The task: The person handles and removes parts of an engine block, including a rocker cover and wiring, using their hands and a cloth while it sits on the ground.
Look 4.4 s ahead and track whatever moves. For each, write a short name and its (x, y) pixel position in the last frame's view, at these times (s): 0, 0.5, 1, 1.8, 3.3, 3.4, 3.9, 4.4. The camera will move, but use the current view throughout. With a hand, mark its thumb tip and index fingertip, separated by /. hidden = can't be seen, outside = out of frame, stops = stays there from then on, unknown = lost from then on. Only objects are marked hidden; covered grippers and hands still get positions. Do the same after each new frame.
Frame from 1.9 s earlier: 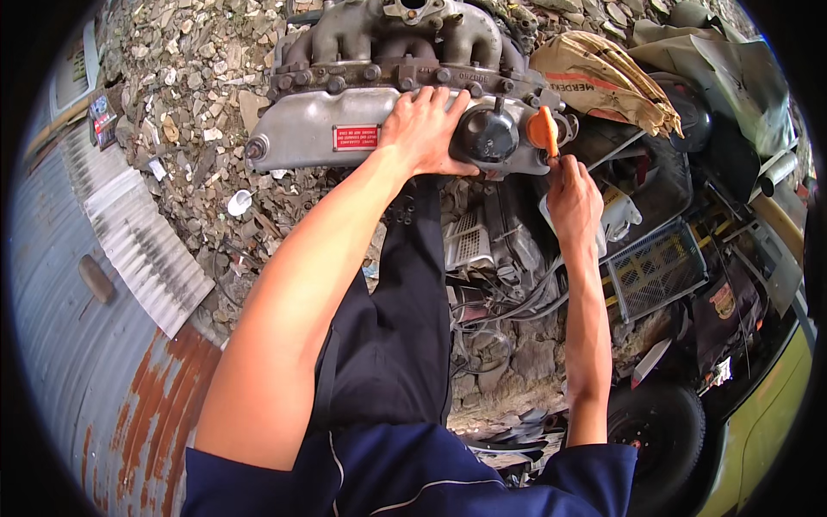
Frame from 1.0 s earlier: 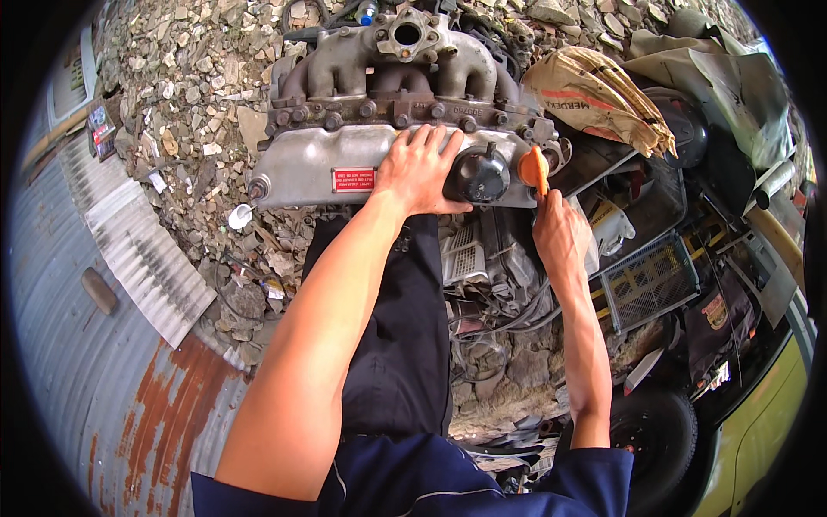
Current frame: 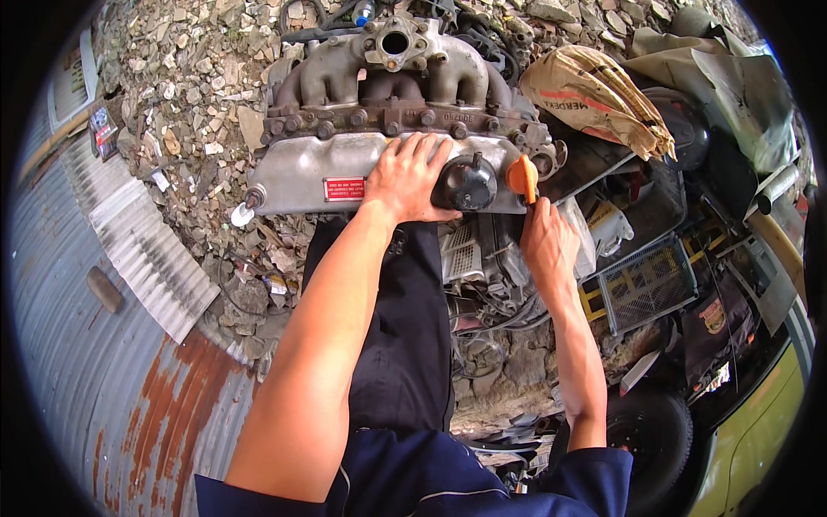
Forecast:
silver rocker cover with red label and orange cap: (392, 177) (390, 178) (389, 175) (391, 175) (408, 177) stops
left hand: (453, 212)/(446, 139) (454, 213)/(445, 140) (453, 212)/(445, 139) (447, 206)/(446, 136) (509, 221)/(527, 168) (509, 225)/(526, 171) (504, 229)/(522, 172) (503, 231)/(524, 172)
right hand: (530, 210)/(541, 214) (534, 208)/(544, 215) (530, 200)/(541, 213) (525, 194)/(527, 209) (523, 181)/(525, 188) (521, 180)/(527, 185) (522, 180)/(516, 190) (525, 188)/(528, 191)

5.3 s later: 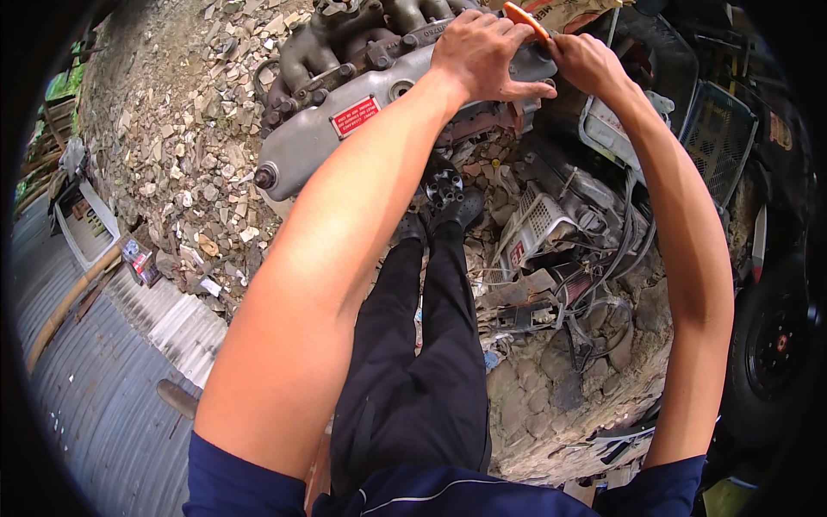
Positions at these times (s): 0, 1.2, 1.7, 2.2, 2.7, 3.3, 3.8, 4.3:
left hand: (549, 83)/(534, 33) (520, 65)/(529, 34) (523, 65)/(528, 36) (521, 64)/(524, 38) (522, 67)/(522, 41) (516, 68)/(518, 42) stops
right hand: (544, 42)/(558, 50) (558, 45)/(561, 42) (554, 41)/(564, 50) (554, 43)/(568, 51) (543, 45)/(557, 44) (541, 44)/(547, 60) (532, 52)/(530, 55) (528, 56)/(531, 55)

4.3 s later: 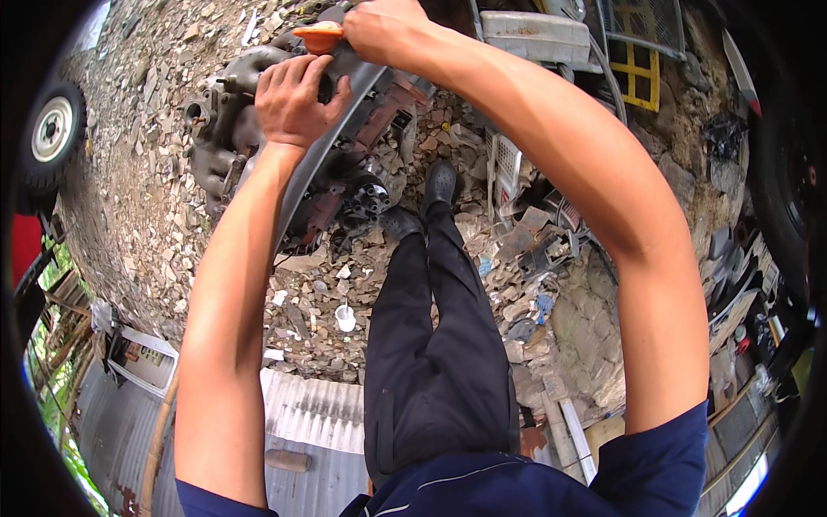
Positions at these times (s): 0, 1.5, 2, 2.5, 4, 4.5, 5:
silver rocker cover with red label and orange cap: (284, 146) (275, 150) (274, 147) (282, 157) (269, 166) (274, 162) (288, 152)
left hand: (342, 75)/(329, 55) (239, 207)/(259, 196) (238, 209)/(263, 197) (241, 217)/(265, 204) (235, 219)/(258, 209) (241, 219)/(271, 212) (248, 212)/(279, 211)
right hand: (356, 45)/(363, 40) (340, 118)/(334, 112) (417, 74)/(410, 74) (442, 27)/(439, 21) (352, 28)/(347, 24) (356, 35)/(368, 34) (360, 22)/(369, 16)

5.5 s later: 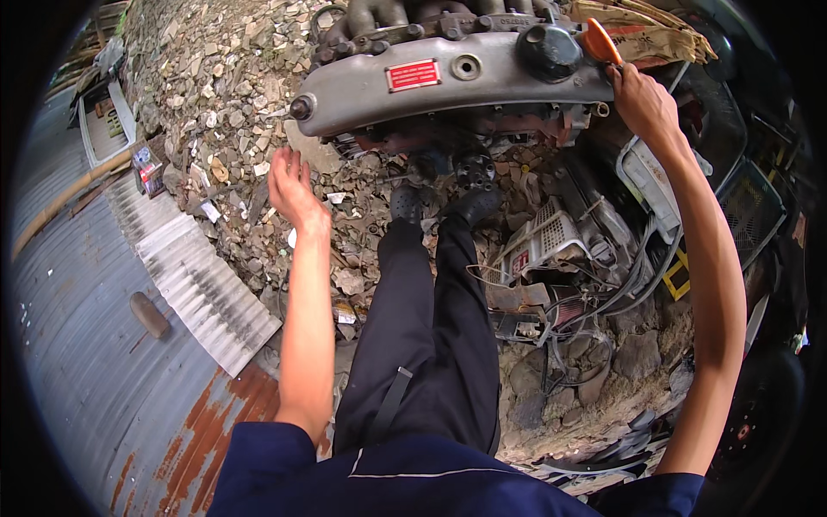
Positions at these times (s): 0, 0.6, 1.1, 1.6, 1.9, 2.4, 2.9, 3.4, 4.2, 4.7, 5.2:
silver rocker cover with red label and orange cap: (465, 72) (476, 75) (487, 78) (465, 80) (456, 74) (461, 59) (452, 66) (449, 68) (431, 61) (438, 67) (446, 66)
left hand: (277, 156)/(280, 148) (281, 95)/(323, 102) (311, 86)/(323, 106) (526, 126)/(499, 10) (543, 104)/(529, 12) (533, 96)/(525, 14) (532, 101)/(524, 16) (529, 101)/(525, 19) (523, 95)/(517, 10) (526, 97)/(520, 12) (532, 97)/(528, 15)
right hand: (613, 67)/(626, 82) (438, 145)/(437, 134) (442, 128)/(449, 121) (629, 86)/(635, 83) (614, 65)/(616, 64) (617, 66)/(620, 68) (603, 64)/(607, 79) (601, 69)/(601, 78) (599, 36)/(569, 35) (615, 52)/(602, 48) (615, 81)/(619, 72)

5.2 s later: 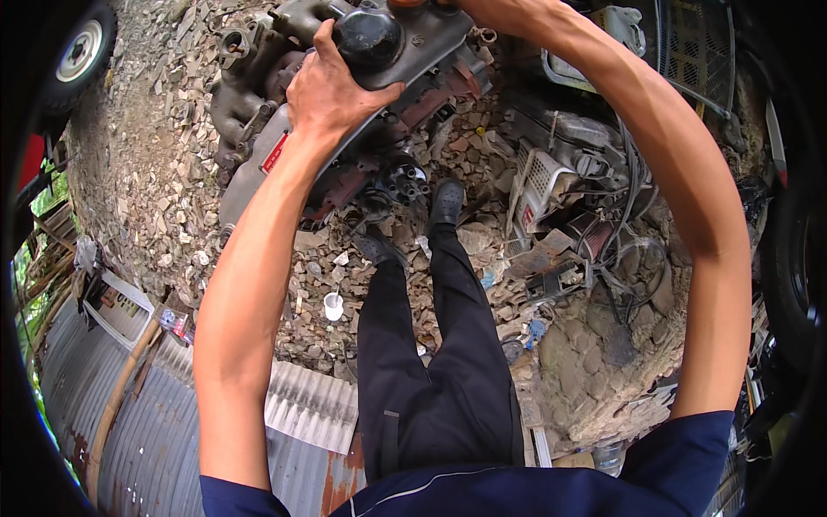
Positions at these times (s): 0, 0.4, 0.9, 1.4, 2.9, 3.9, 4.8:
right hand: (459, 4)/outside outside/(457, 2) (510, 38)/(487, 34) (501, 27)/(486, 31) outside (443, 3)/outside (515, 8)/(502, 20)

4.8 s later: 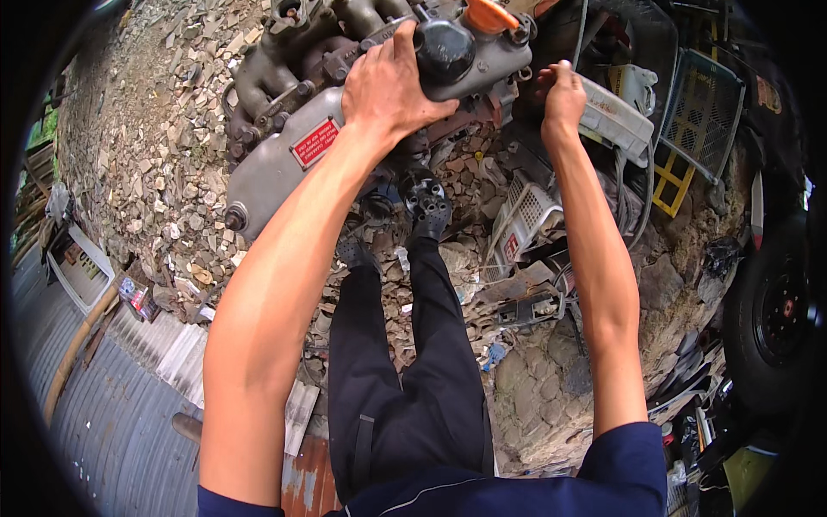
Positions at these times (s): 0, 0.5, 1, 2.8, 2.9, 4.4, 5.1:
silver rocker cover with red label and orange cap: (372, 106) (365, 113) (355, 111) (376, 108) (378, 105) (366, 108) (358, 103)
left hand: (451, 99)/(413, 21) (452, 98)/(403, 16) outside (483, 67)/(409, 5) (487, 70)/(414, 7) (463, 80)/(401, 20) (353, 32)/(347, 15)
right hand: (564, 59)/(547, 66) (589, 59)/(565, 49) (569, 84)/(537, 75) (528, 34)/(540, 32) (529, 34)/(544, 35) (513, 36)/(521, 45) (538, 57)/(500, 48)

